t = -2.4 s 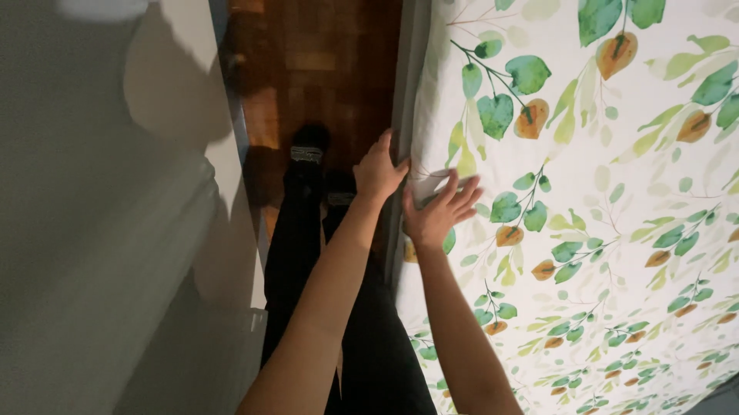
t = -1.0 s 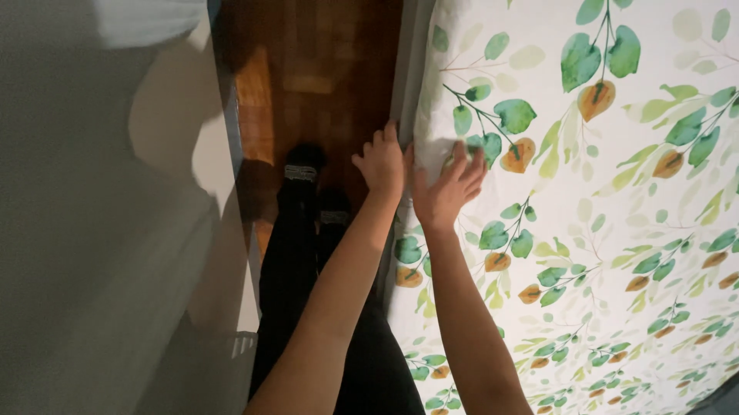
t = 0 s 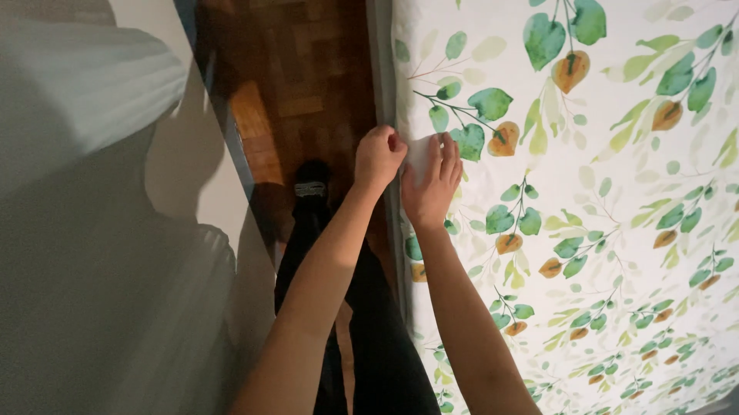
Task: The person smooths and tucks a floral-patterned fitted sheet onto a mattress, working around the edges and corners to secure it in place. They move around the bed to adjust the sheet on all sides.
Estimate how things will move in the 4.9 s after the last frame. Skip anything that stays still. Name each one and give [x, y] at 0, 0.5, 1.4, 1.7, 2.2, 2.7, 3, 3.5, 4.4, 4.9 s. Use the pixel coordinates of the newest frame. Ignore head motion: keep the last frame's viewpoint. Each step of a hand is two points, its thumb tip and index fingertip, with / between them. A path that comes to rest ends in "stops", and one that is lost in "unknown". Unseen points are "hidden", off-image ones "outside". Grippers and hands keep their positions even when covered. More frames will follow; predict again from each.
floral fitted sheet: [575, 202] [572, 215] [576, 216] [572, 222] [572, 238] [569, 244] [567, 238] [562, 227] [563, 222] [566, 206]
left hand: [400, 144]/[394, 144] [399, 147]/[396, 145] [392, 149]/[388, 148] [406, 201]/[401, 197] [396, 207]/[390, 211] [388, 206]/[390, 199] [401, 203]/[399, 187] [392, 177]/[395, 168] [387, 183]/[386, 168] [401, 141]/[380, 107]
right hand: [404, 162]/[432, 137] [414, 169]/[419, 171] [403, 199]/[421, 195] [408, 205]/[423, 211] [412, 222]/[417, 226] [414, 216]/[415, 212] [411, 197]/[439, 187] [407, 191]/[442, 160] [403, 182]/[444, 157] [401, 184]/[444, 155]

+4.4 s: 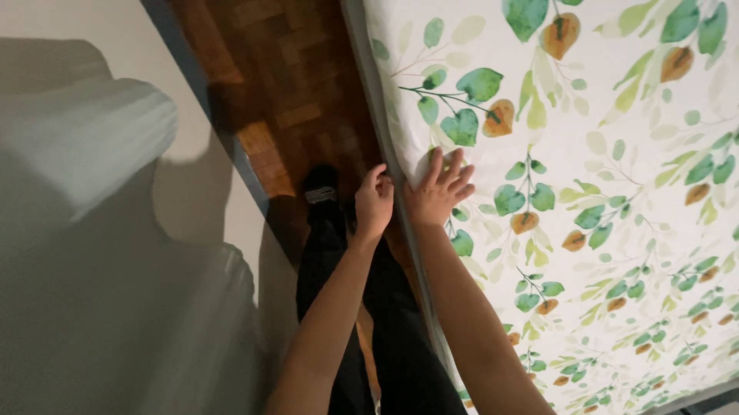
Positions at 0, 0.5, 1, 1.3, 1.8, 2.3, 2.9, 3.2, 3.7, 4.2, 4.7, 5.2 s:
floral fitted sheet: [572, 196] [572, 179] [574, 166] [570, 162] [568, 143] [586, 97] [606, 53] [587, 34] [593, 41] [601, 59] [628, 63] [648, 47]
left hand: [386, 182]/[384, 167] [394, 138]/[369, 108] [396, 134]/[363, 98] [389, 132]/[367, 106] [376, 87]/[358, 76] [379, 79]/[359, 72] [367, 101]/[359, 85] [358, 45]/[341, 31] [371, 43]/[346, 27] outside outside outside
right hand: [404, 178]/[439, 147] [402, 180]/[439, 146] [388, 122]/[437, 69] [395, 116]/[434, 67] [384, 129]/[436, 68] [391, 135]/[435, 69] [371, 59]/outside [373, 40]/outside [369, 49]/outside [398, 67]/outside [404, 63]/outside [406, 55]/outside

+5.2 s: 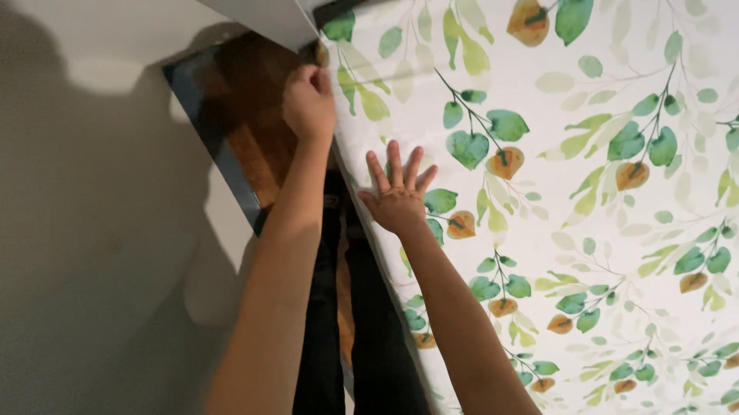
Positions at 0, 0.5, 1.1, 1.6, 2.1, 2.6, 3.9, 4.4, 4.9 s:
floral fitted sheet: [545, 202] [546, 176] [566, 163] [591, 160] [592, 160] [594, 166] [605, 155] [609, 164] [632, 164]
left hand: [323, 77]/[320, 76] [303, 61]/[303, 62] [351, 36]/[349, 23] [375, 27]/[370, 23] [407, 24]/[412, 8] outside/[425, 6] [482, 17]/outside outside [490, 16]/outside
right hand: [360, 195]/[372, 154] [361, 198]/[371, 154] [370, 119]/[385, 115] [393, 83]/[397, 39] [406, 56]/[435, 4] [407, 53]/[437, 15] [503, 12]/outside outside [489, 2]/outside

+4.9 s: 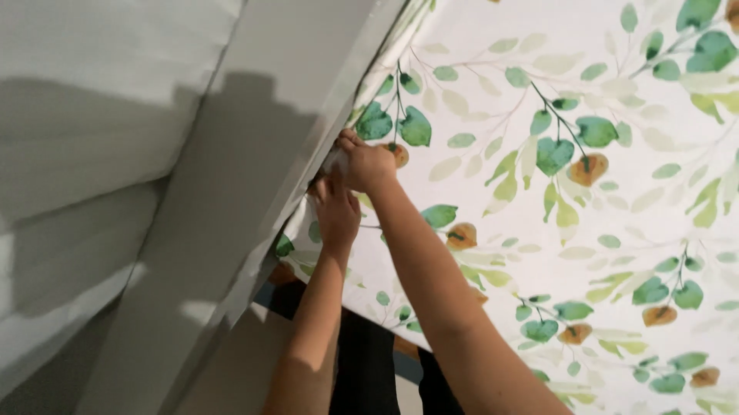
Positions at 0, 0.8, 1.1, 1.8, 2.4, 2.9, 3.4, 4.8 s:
floral fitted sheet: [540, 205] [545, 202] [542, 197] [557, 193] [571, 175] [574, 159] [568, 160] [577, 146]
left hand: [350, 196]/[337, 166] [369, 165]/[359, 116] [383, 156]/[359, 127] [368, 166]/[360, 125] [402, 62]/[395, 44] [397, 50]/[398, 34] [400, 70]/[394, 52] [410, 97]/[408, 64]
right hand: [350, 173]/[341, 144] [379, 137]/[362, 98] [373, 124]/[363, 100] [373, 160]/[363, 114] [410, 124]/[404, 87] [428, 92]/[416, 41] [422, 58]/[403, 30] [409, 64]/[391, 48]

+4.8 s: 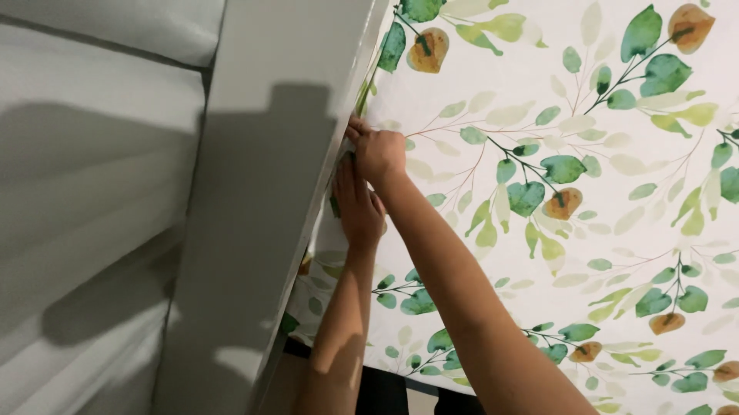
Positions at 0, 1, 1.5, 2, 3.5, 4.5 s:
floral fitted sheet: [537, 207] [538, 215] [540, 208] [544, 185] [636, 54] [620, 32]
left hand: [368, 189]/[358, 163] [362, 168]/[352, 137] [373, 169]/[357, 146] [377, 153]/[382, 129] [428, 31]/outside [440, 35]/outside
right hand: [364, 145]/[345, 131] [369, 167]/[353, 131] [367, 144]/[348, 125] [430, 144]/[483, 96] [444, 117]/[470, 42] [449, 72]/outside

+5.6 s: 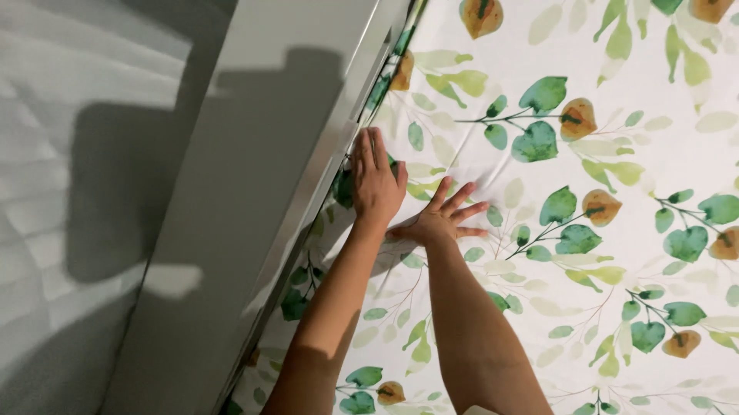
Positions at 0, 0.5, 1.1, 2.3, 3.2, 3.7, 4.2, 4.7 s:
floral fitted sheet: [529, 219] [532, 209] [545, 194] [564, 186] [547, 191] [550, 199] [532, 223] [481, 305]
left hand: [401, 161]/[376, 129] [413, 145]/[370, 114] [415, 135]/[390, 103] [423, 106]/[385, 75] [425, 142]/[389, 117] [416, 135]/[377, 113] [401, 228]/[385, 200] [392, 241]/[379, 217]
right hand: [389, 232]/[453, 180] [390, 230]/[453, 178] [391, 230]/[453, 177] [392, 230]/[453, 177] [399, 223]/[452, 177] [392, 228]/[455, 178] [392, 234]/[454, 180] [393, 243]/[443, 198]

